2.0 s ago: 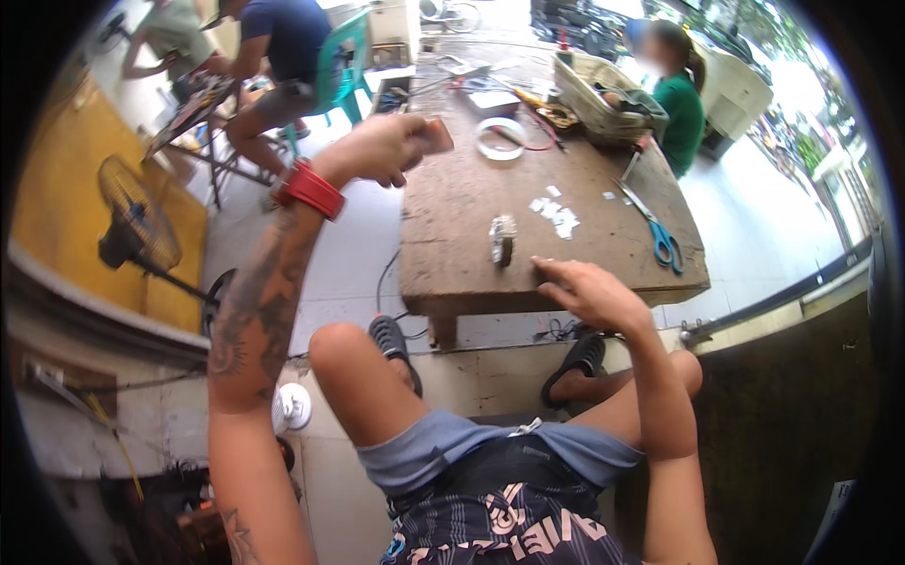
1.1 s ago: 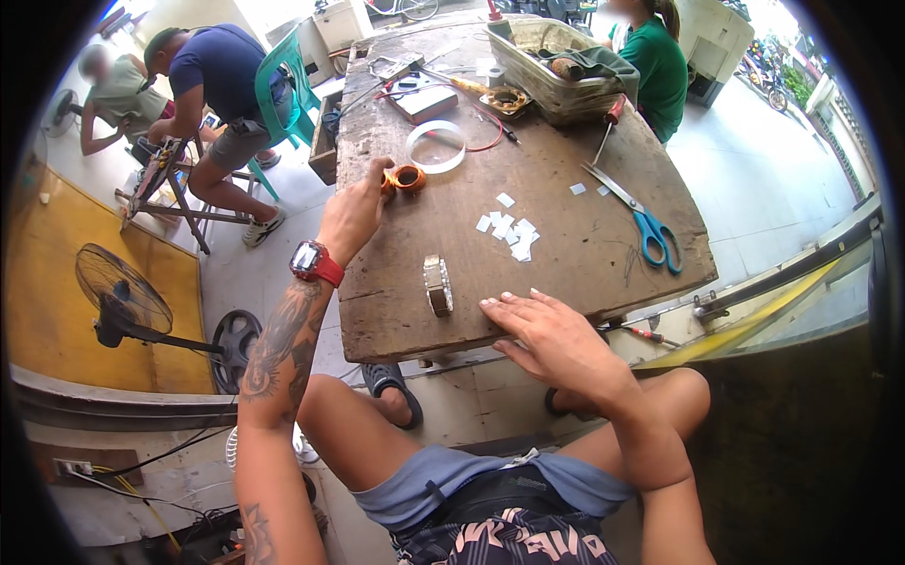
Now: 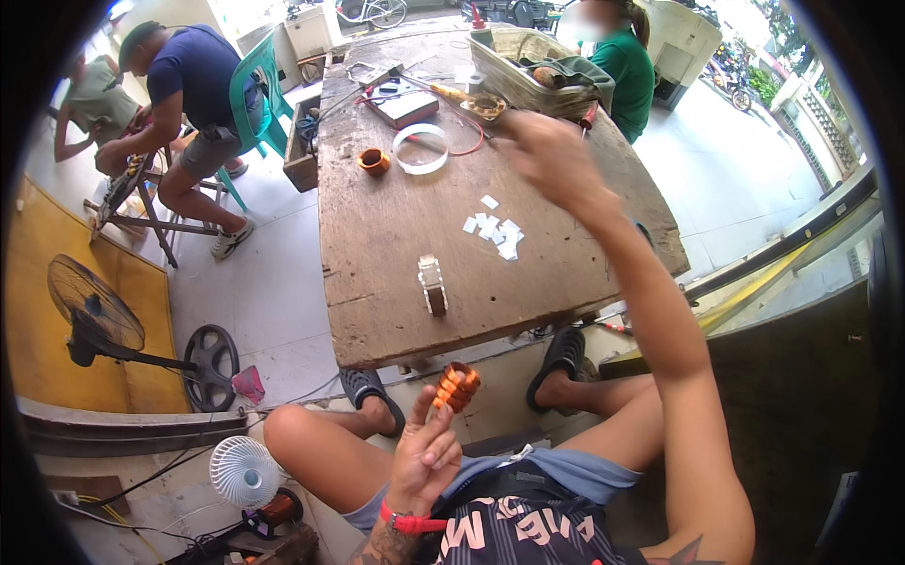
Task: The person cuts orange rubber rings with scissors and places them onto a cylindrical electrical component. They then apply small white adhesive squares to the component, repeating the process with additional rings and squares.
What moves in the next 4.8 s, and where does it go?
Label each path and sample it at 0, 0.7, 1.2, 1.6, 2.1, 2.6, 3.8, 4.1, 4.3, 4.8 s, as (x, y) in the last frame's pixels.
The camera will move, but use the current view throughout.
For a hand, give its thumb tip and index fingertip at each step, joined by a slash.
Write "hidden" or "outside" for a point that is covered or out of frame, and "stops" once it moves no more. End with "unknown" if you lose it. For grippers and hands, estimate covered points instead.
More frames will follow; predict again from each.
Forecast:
blue-handled scissors: (616, 216) (615, 213) (571, 254) (566, 257) (592, 341) (559, 388) (556, 379) (555, 379) (557, 381) (553, 398)
bunch of copper wire coil rings: (455, 387) (504, 318) (516, 289) (525, 294) (530, 308) (527, 308) (533, 326) (533, 326) (527, 320) (518, 312)
left hand: (436, 416)/(425, 381) (500, 336)/(497, 292) (526, 312)/(512, 267) (521, 312)/(514, 267) (509, 306)/(514, 283) (503, 306)/(513, 285) (525, 330)/(527, 299) (523, 328)/(526, 301) (510, 319)/(518, 294) (487, 316)/(505, 293)
right hand: (501, 144)/(509, 129) (633, 241)/(641, 220) (546, 298)/(543, 267) (542, 301)/(545, 268) (558, 393)/(582, 358) (539, 435)/(564, 401) (536, 421)/(547, 402) (536, 420)/(547, 404) (535, 424)/(550, 401) (533, 443)/(553, 410)

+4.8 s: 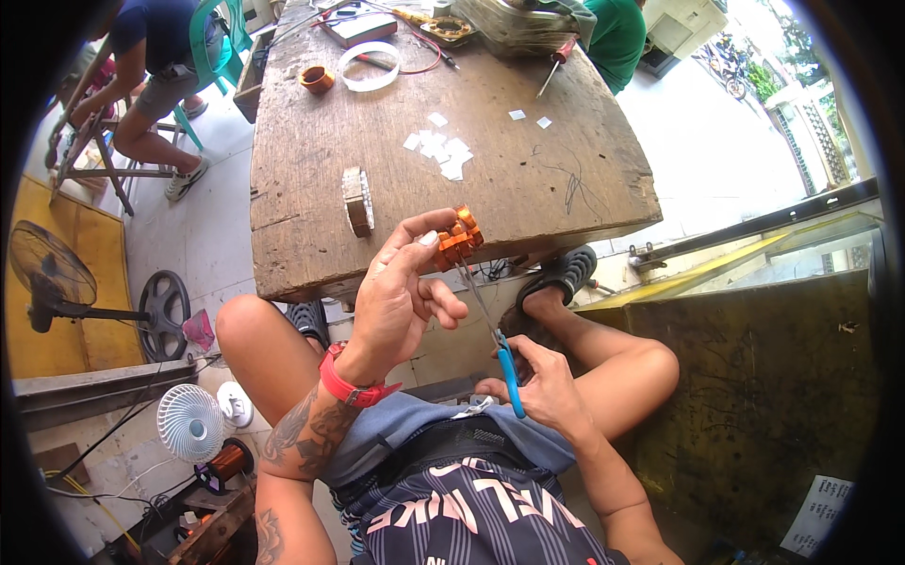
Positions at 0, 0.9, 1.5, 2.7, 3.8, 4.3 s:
blue-handled scissors: (501, 343) (498, 323) (499, 351) (499, 336) (621, 155) (620, 149)
bunch of copper wire coil rings: (458, 237) (475, 254) (465, 243) (484, 267) (470, 261) (463, 241)
left hand: (420, 238)/(446, 216) (443, 254)/(469, 231) (428, 248)/(450, 230) (459, 266)/(480, 251) (428, 257)/(465, 236) (445, 255)/(460, 215)
right hand: (475, 392)/(500, 356) (474, 370)/(492, 348) (474, 399)/(496, 367) (474, 388)/(487, 363) (629, 171)/(637, 162) (474, 255)/(484, 238)

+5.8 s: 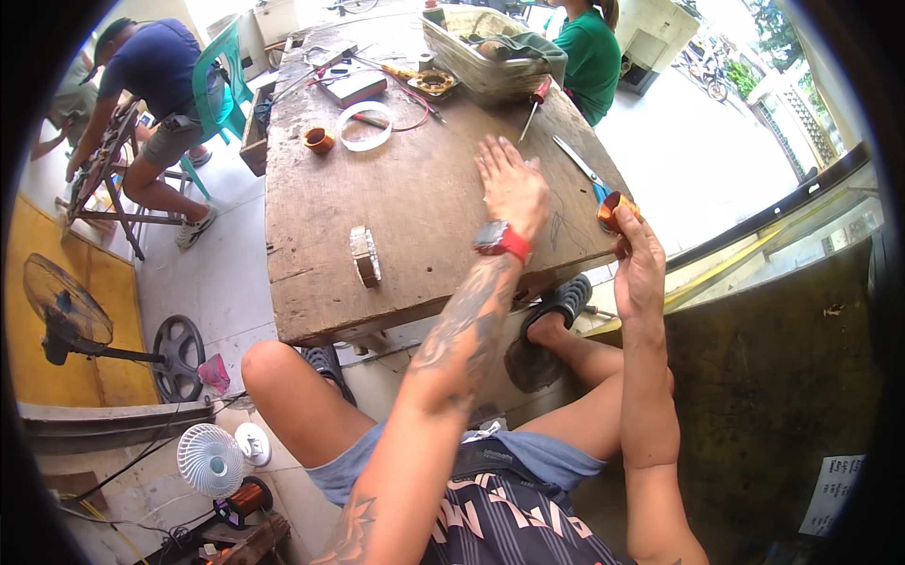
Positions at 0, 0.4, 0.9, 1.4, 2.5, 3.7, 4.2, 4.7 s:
bunch of copper wire coil rings: (615, 212) (616, 204) (615, 212) (610, 210) (427, 169) (429, 177) stops
single copper wire coil ring: hidden hidden hidden hidden hidden (433, 226) (422, 216) (419, 213)
left hand: (536, 159)/(497, 138) (507, 236)/(506, 201) (505, 232)/(501, 199) (536, 259)/(540, 225) (350, 296)/(329, 215) (422, 222)/(439, 200) (412, 207)/(422, 193) (407, 205)/(412, 187)
right hand: (622, 212)/(615, 202) (621, 204)/(615, 195) (615, 215)/(611, 203) (610, 214)/(606, 202) (441, 201)/(440, 188) (437, 225)/(428, 236) (423, 238)/(419, 226) (420, 229)/(414, 222)

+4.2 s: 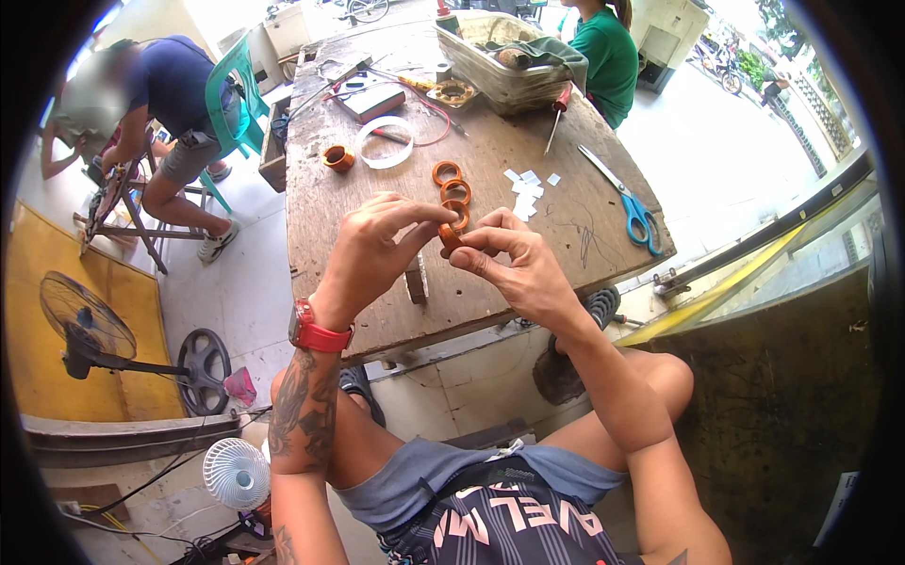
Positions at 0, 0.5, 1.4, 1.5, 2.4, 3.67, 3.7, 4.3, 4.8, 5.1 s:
metal motor stator with white insulation: (416, 278) (416, 278) (416, 278) (416, 278) (416, 278) (437, 264) stops
single copper wire coil ring: (450, 239) (446, 235) (479, 218) (481, 219) (451, 264) (444, 273) (443, 273) (436, 273) (442, 258) (445, 251)
left hand: (439, 229)/(448, 215) (434, 228)/(438, 208) (499, 293)/(486, 267) (497, 310)/(497, 297) (384, 298)/(392, 279) (374, 299)/(379, 282) (374, 298)/(379, 282) (379, 292)/(383, 274) (375, 293)/(377, 274) (370, 291)/(374, 274)
right hand: (451, 262)/(447, 249) (448, 253)/(441, 244) (498, 228)/(473, 226) (489, 236)/(473, 230) (463, 287)/(458, 271) (461, 296)/(452, 280) (462, 296)/(452, 280) (451, 294)/(445, 281) (453, 283)/(447, 266) (450, 273)/(446, 259)

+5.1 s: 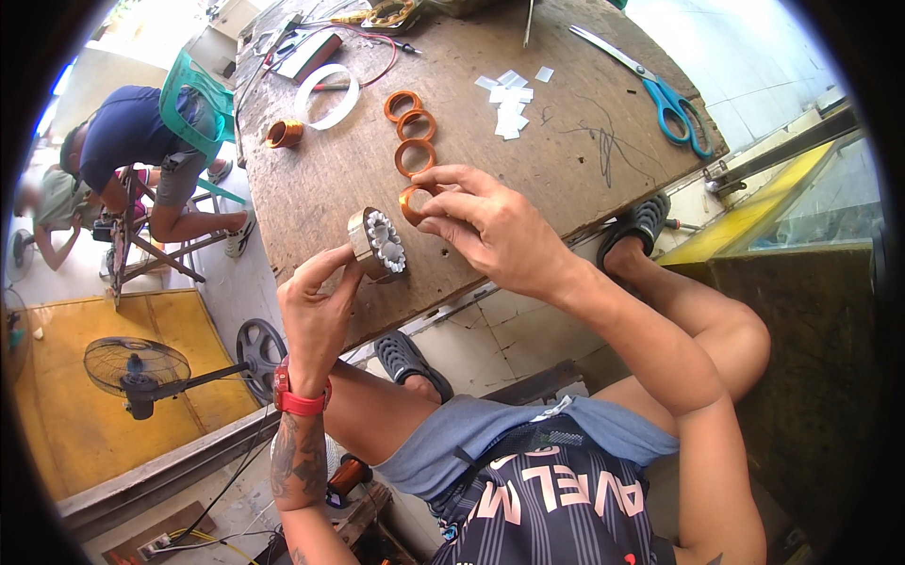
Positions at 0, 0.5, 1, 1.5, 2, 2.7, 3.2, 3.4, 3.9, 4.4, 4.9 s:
single copper wire coil ring: (417, 205) (383, 201) (386, 207) (387, 205) (393, 217) (395, 220) (408, 204) (420, 201) (418, 210) (410, 233) (403, 241)
left hand: (354, 268)/(354, 248) (355, 261)/(348, 235) (358, 266)/(354, 240) (360, 264)/(354, 242) (369, 291)/(351, 260) (372, 293)/(345, 254) (361, 287)/(347, 256) (360, 274)/(358, 254) (362, 275)/(366, 253) (363, 267)/(362, 250) (368, 268)/(369, 247)
right hand: (429, 231)/(423, 213) (386, 214)/(377, 212) (389, 222)/(380, 221) (391, 220)/(383, 220) (401, 228)/(392, 230) (404, 232)/(397, 231) (417, 218)/(407, 216) (429, 218)/(425, 203) (431, 237)/(423, 220) (438, 253)/(416, 233) (433, 257)/(419, 241)

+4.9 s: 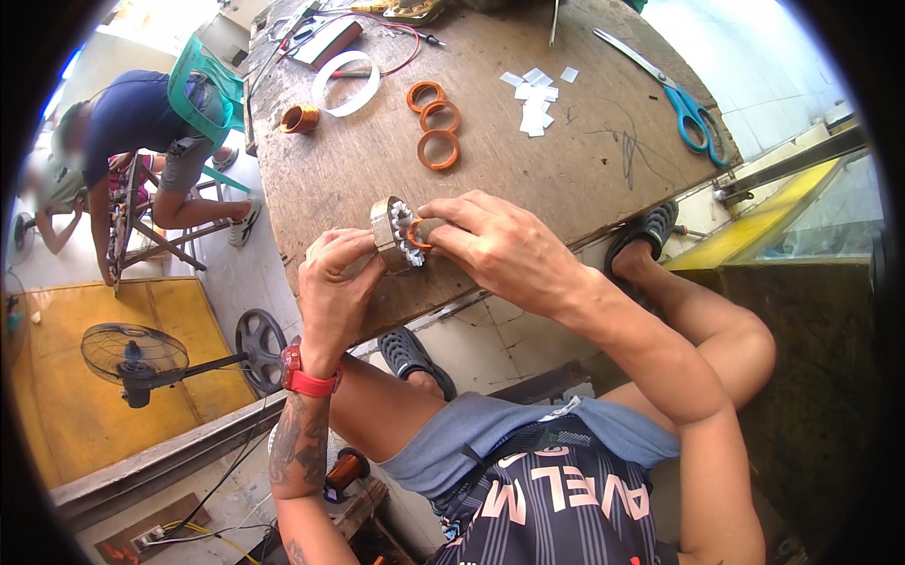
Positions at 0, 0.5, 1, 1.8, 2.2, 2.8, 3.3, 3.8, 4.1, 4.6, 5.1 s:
left hand: (382, 260)/(385, 238) (378, 264)/(385, 228) (383, 265)/(384, 242) (370, 253)/(363, 234) (374, 258)/(371, 240) (402, 250)/(399, 229) (380, 251)/(384, 227) (424, 243)/(368, 193) (408, 217)/(361, 205) (417, 249)/(370, 189) (417, 254)/(362, 185)
right hand: (452, 251)/(438, 234) (442, 251)/(430, 232) (434, 255)/(427, 243) (432, 227)/(424, 206) (428, 237)/(423, 226) (428, 247)/(419, 229) (422, 240)/(424, 217) (418, 287)/(424, 218) (402, 258)/(424, 218) (426, 287)/(452, 219) (540, 206)/(552, 160)

